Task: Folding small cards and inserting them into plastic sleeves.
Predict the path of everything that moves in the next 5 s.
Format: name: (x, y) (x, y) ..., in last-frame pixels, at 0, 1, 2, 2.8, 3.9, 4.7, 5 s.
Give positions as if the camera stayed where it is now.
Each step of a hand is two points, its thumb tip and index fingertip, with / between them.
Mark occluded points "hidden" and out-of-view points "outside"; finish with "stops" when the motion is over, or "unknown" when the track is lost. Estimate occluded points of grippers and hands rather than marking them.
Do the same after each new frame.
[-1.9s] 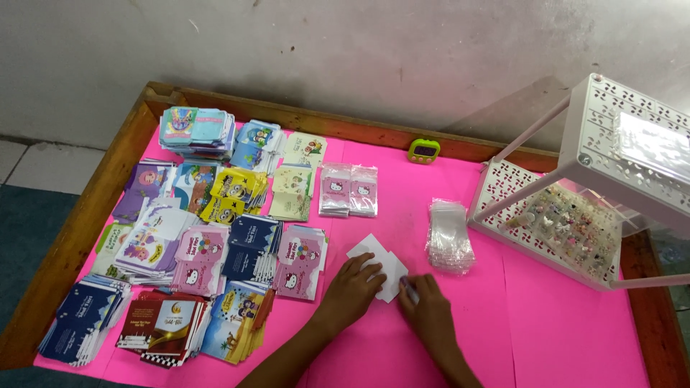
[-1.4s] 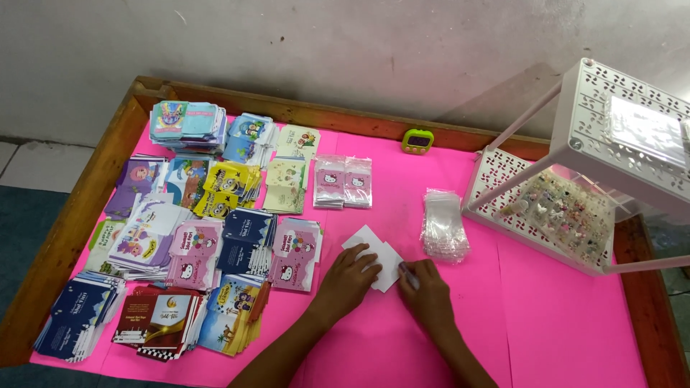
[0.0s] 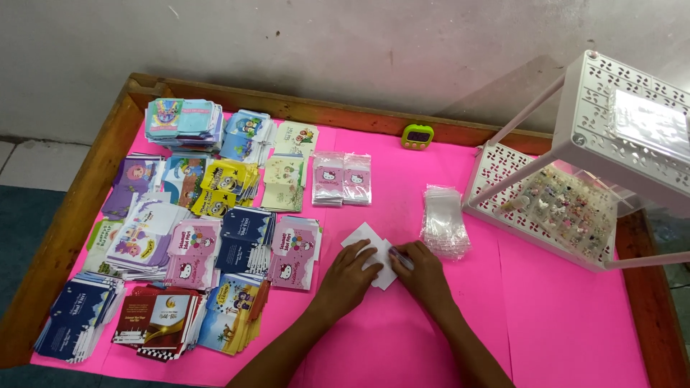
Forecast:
small purple-capped tube: (402, 259) (400, 292) (395, 251) (414, 276) (396, 251) (397, 227) (425, 205)
right hand: (388, 259)/(396, 251) (387, 289)/(390, 283) (383, 250)/(390, 243) (404, 273)/(409, 265) (384, 250)/(391, 246) (393, 228)/(397, 212) (416, 203)/(430, 193)

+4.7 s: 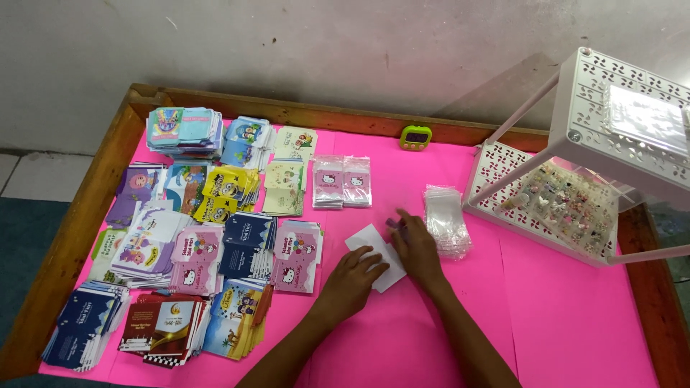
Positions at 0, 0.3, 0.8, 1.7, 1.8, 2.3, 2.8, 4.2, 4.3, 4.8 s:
small purple-capped tube: (397, 227) (424, 205) (422, 201) stops
left hand: (371, 279)/(386, 267) (375, 284)/(388, 272) (383, 292)/(385, 265) (370, 278)/(378, 277) (369, 278)/(378, 277) (371, 279)/(378, 278) (371, 279)/(379, 278) (372, 280)/(378, 279) (370, 280)/(377, 280) (361, 282)/(378, 278)
right hand: (392, 229)/(396, 213) (415, 203)/(428, 193) (412, 201)/(448, 176) (393, 273)/(398, 270) (392, 273)/(398, 270) (394, 272)/(399, 269) (394, 274)/(398, 260) (393, 273)/(397, 258) (393, 274)/(397, 259) (399, 271)/(400, 257)

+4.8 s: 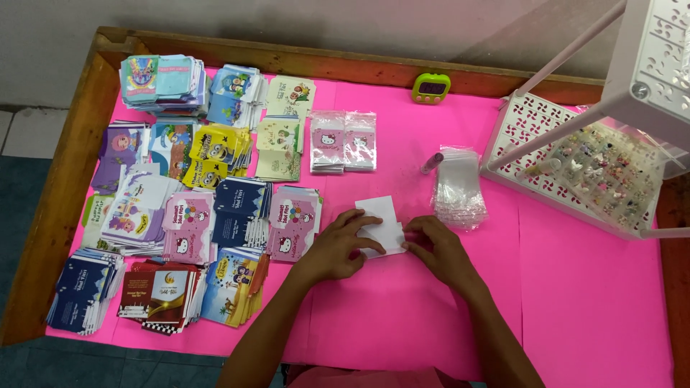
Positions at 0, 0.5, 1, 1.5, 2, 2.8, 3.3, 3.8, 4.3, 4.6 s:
pink Hello Kitty card with white back: (381, 226) (380, 225) (379, 225) (379, 226) (377, 224) (379, 225) (379, 228) (375, 244) stops
left hand: (362, 258)/(380, 253) (364, 256)/(379, 249) (364, 257)/(378, 249) (362, 256)/(378, 251) (364, 256)/(377, 246) (365, 255)/(381, 239) (366, 255)/(381, 238) (378, 245)/(381, 240) (382, 234)/(387, 228) (375, 234)/(384, 230)
right hand: (403, 246)/(405, 232) (375, 262)/(384, 278) (382, 261)/(390, 274) (405, 257)/(412, 270) (372, 261)/(380, 275) (388, 258)/(400, 272) (415, 249)/(421, 261) (398, 246)/(399, 221) (398, 245)/(398, 226) (399, 244)/(398, 228)

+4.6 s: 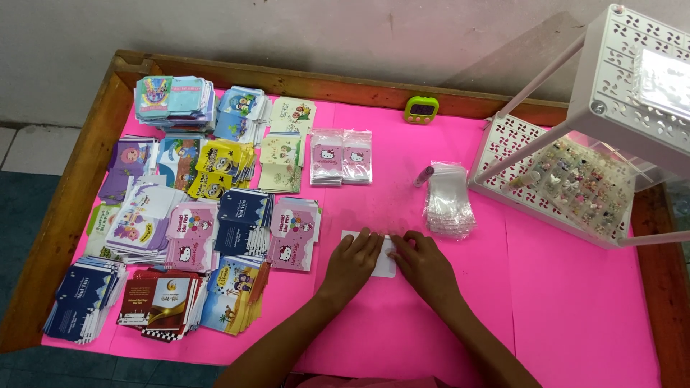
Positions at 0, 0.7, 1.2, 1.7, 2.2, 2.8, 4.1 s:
left hand: (372, 244)/(380, 240) (372, 253)/(380, 240) (368, 255)/(378, 242) (370, 253)/(374, 241) (369, 251)/(375, 240) (367, 257)/(373, 238) (377, 246)/(380, 236)
right hand: (394, 254)/(393, 238) (398, 252)/(391, 239) (398, 251)/(396, 241) (377, 235)/(388, 247) (378, 235)/(389, 246) (402, 237)/(412, 249) (392, 253)/(398, 241)

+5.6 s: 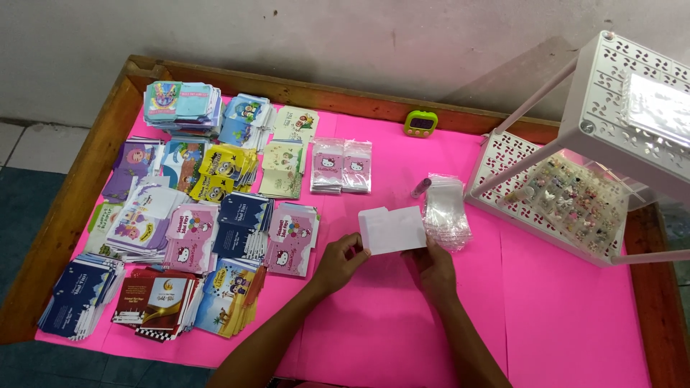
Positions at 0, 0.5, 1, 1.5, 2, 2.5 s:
pink Hello Kitty card with white back: (392, 230) (387, 241) (391, 242) (392, 241) (393, 242) (399, 245)
left hand: (370, 250)/(360, 258) (374, 258)/(368, 261) (379, 267)/(380, 264) (381, 266)/(381, 263) (380, 263)/(380, 262) (376, 260)/(377, 258)
right hand: (428, 235)/(411, 238) (402, 249)/(395, 241) (386, 247)/(388, 249) (385, 247)/(389, 248) stops

